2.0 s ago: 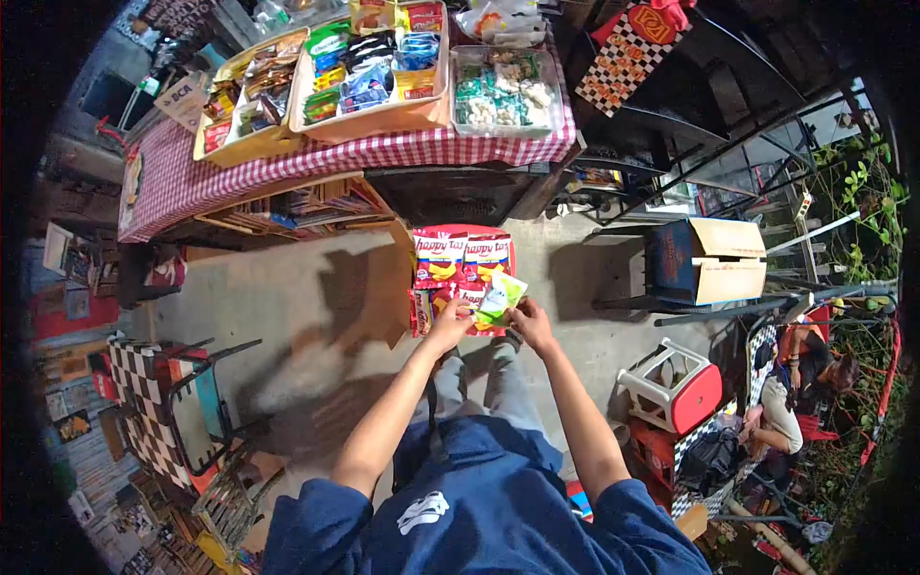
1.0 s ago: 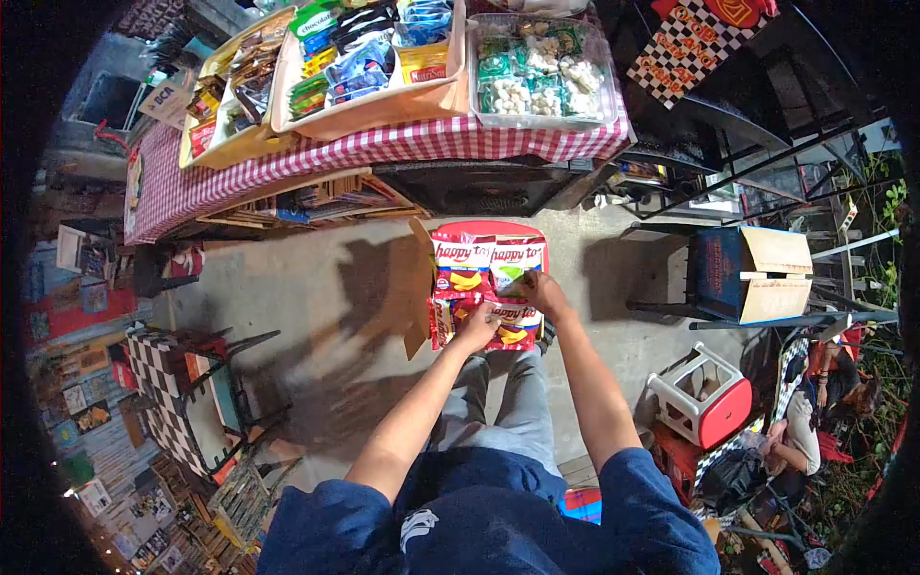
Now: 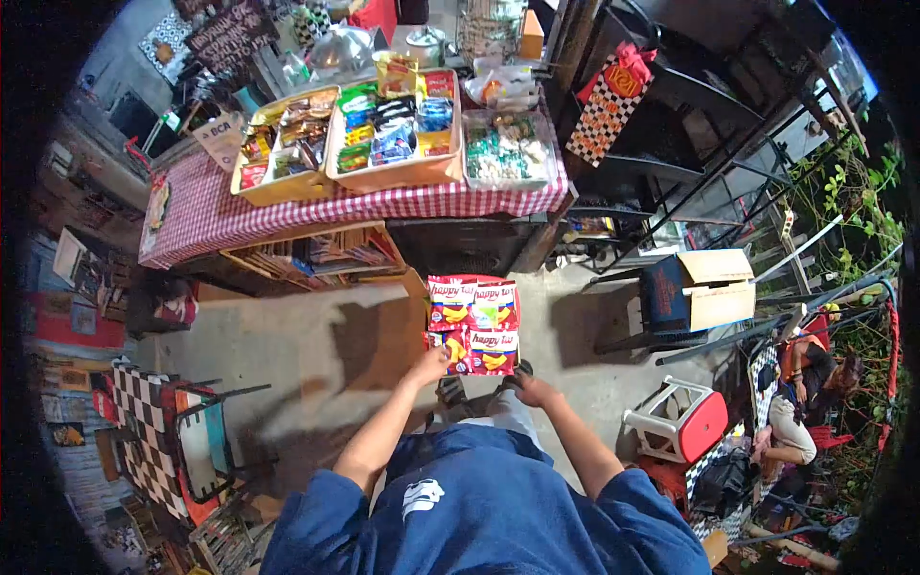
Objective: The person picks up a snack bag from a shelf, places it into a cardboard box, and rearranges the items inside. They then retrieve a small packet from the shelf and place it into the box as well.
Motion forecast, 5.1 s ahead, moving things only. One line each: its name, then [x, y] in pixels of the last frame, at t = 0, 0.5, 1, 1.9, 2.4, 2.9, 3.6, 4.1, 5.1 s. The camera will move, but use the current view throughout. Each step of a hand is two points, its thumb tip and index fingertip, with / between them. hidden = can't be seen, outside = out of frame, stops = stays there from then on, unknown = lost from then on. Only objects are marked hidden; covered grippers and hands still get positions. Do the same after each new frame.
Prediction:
left hand: [448, 360]/[448, 355] [451, 395]/[449, 398] [464, 408]/[458, 410] [561, 420]/[556, 416] [566, 396]/[554, 392] [560, 336]/[559, 334] [584, 295]/[582, 302] [723, 160]/[718, 152] [710, 73]/[698, 63]
right hand: [517, 392]/[518, 381] [517, 419]/[520, 415] [536, 415]/[537, 409] [616, 440]/[614, 442] [627, 435]/[625, 431] [643, 365]/[644, 368] [655, 293]/[651, 291] [739, 163]/[727, 151] [727, 94]/[723, 66]

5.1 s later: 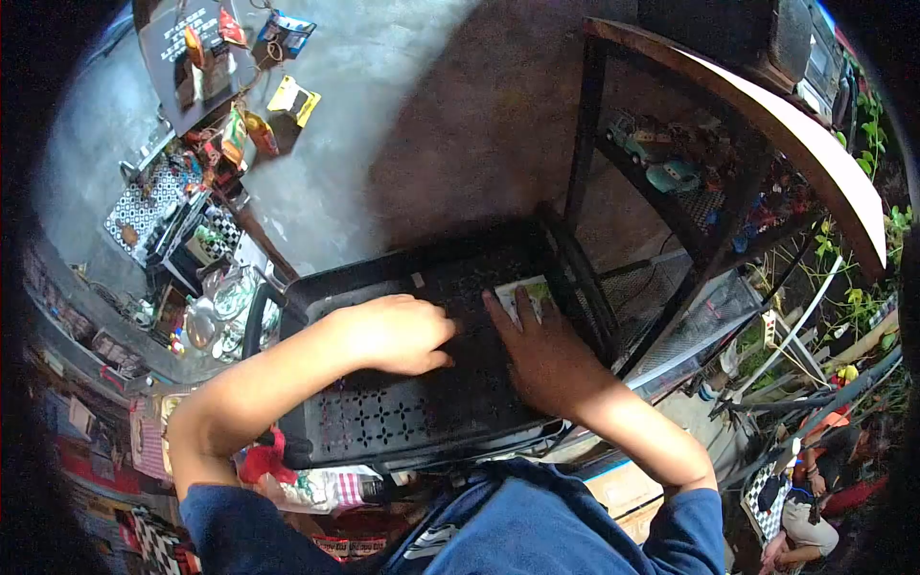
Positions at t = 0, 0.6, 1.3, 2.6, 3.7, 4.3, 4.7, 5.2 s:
green and white sachet: [526, 299] [473, 352] [479, 368] [445, 340] outside outside outside outside
left hand: [445, 362]/[427, 340] [435, 360]/[460, 314] [446, 372]/[487, 319] [425, 371]/[433, 292] outside/[342, 564] outside outside outside
right hand: [521, 356]/[503, 294] [495, 380]/[473, 331] [499, 394]/[478, 331] [477, 385]/[462, 303] outside outside outside outside

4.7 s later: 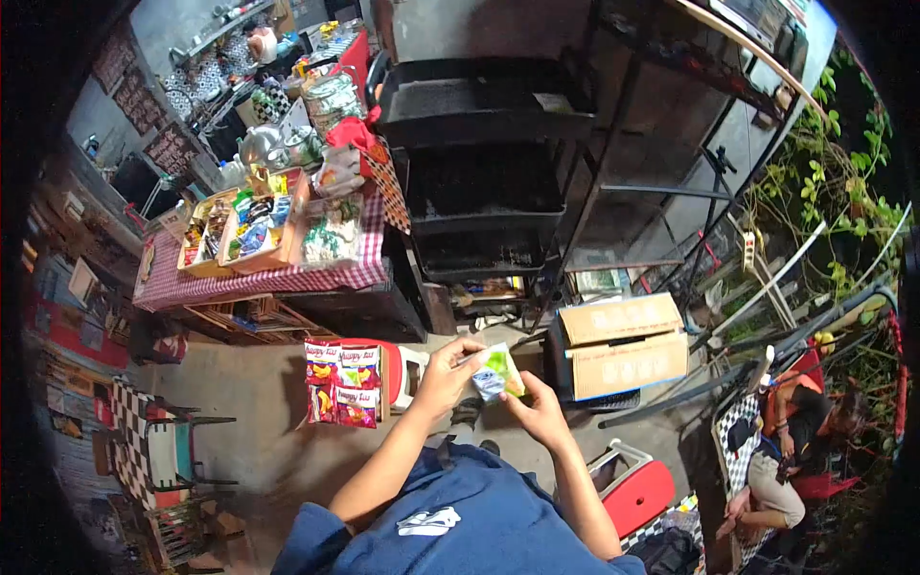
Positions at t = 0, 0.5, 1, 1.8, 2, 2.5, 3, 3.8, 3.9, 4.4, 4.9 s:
green and white sachet: [496, 372] [506, 417] [445, 429] [335, 420] [353, 404] [379, 387] [376, 376] [363, 372] stops
left hand: [484, 358]/[486, 354] [498, 435]/[499, 421] [429, 443]/[433, 429] [325, 427]/[327, 420] [332, 412]/[334, 404] [354, 396]/[362, 387] [357, 394]/[359, 390] [348, 402]/[352, 386] [345, 404]/[351, 387] [322, 382]/[316, 367] [321, 373]/[310, 360]
right hand: [502, 395]/[506, 385] [512, 436]/[512, 427] [455, 438]/[458, 433] [341, 424]/[344, 422] [362, 407]/[364, 405] [387, 391]/[392, 388] [385, 379]/[390, 376] [371, 372]/[374, 368] [367, 374]/[373, 369] [371, 380]/[377, 377] [369, 382]/[374, 378]

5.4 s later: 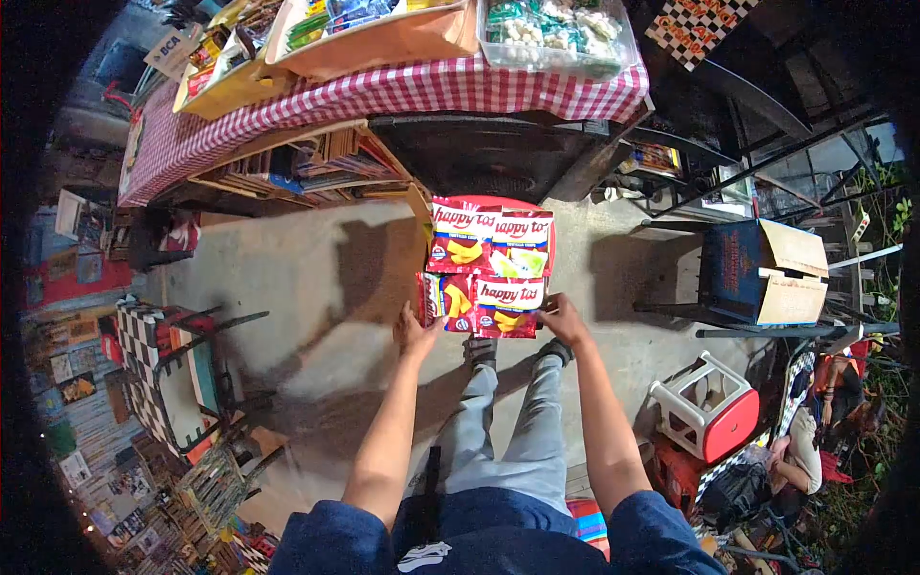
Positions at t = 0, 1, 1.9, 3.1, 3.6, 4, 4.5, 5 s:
green and white sachet: [528, 262] [526, 261] [504, 254] [500, 250] [515, 263] stops
left hand: [441, 316]/[405, 300] [461, 321]/[423, 284] [460, 318]/[425, 284] [454, 309]/[423, 253] [446, 324]/[417, 275] [441, 363]/[424, 329] [456, 403]/[439, 388] [510, 417]/[494, 418]
right hand: [535, 308]/[548, 300] [539, 264]/[546, 256] [503, 258]/[511, 250] [503, 256]/[507, 246] [551, 318]/[558, 290] [554, 401]/[556, 380] [574, 425]/[577, 413] [613, 417]/[612, 414]

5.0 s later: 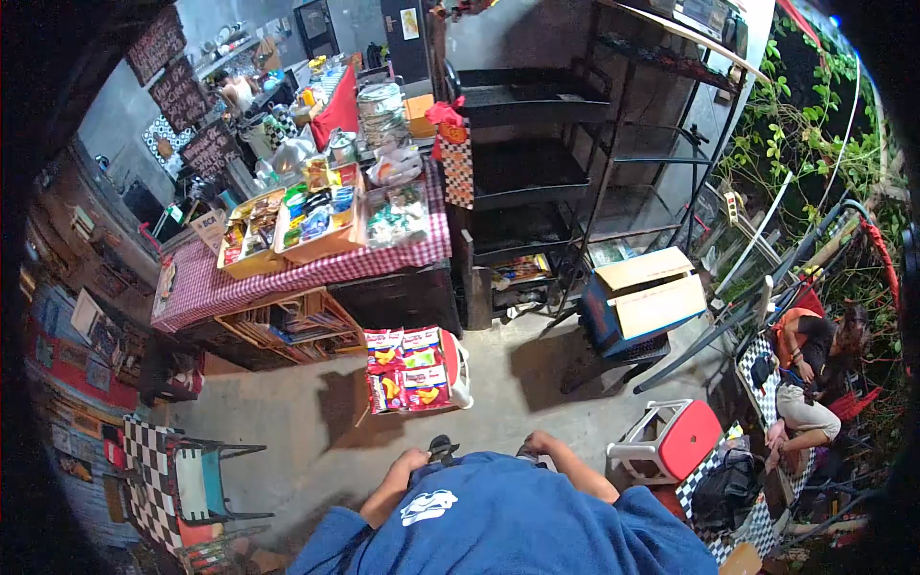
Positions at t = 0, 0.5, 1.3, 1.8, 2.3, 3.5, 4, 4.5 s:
green and white sachet: hidden hidden [574, 100] [574, 100] [574, 100] [558, 92] [548, 102] [545, 107]
left hand: [432, 452]/[425, 459] [472, 448]/[464, 449] [475, 374]/[473, 377] [492, 329]/[488, 330] [534, 146]/[548, 145] [538, 86]/[533, 82] [538, 98]/[536, 87] [531, 98]/[529, 92]
right hand: [524, 449]/[526, 449] [579, 461]/[579, 469] [579, 414]/[574, 412] [558, 316]/[556, 319] [580, 156]/[579, 149] [566, 95]/[552, 81] [565, 98]/[552, 82] [562, 101]/[553, 82]

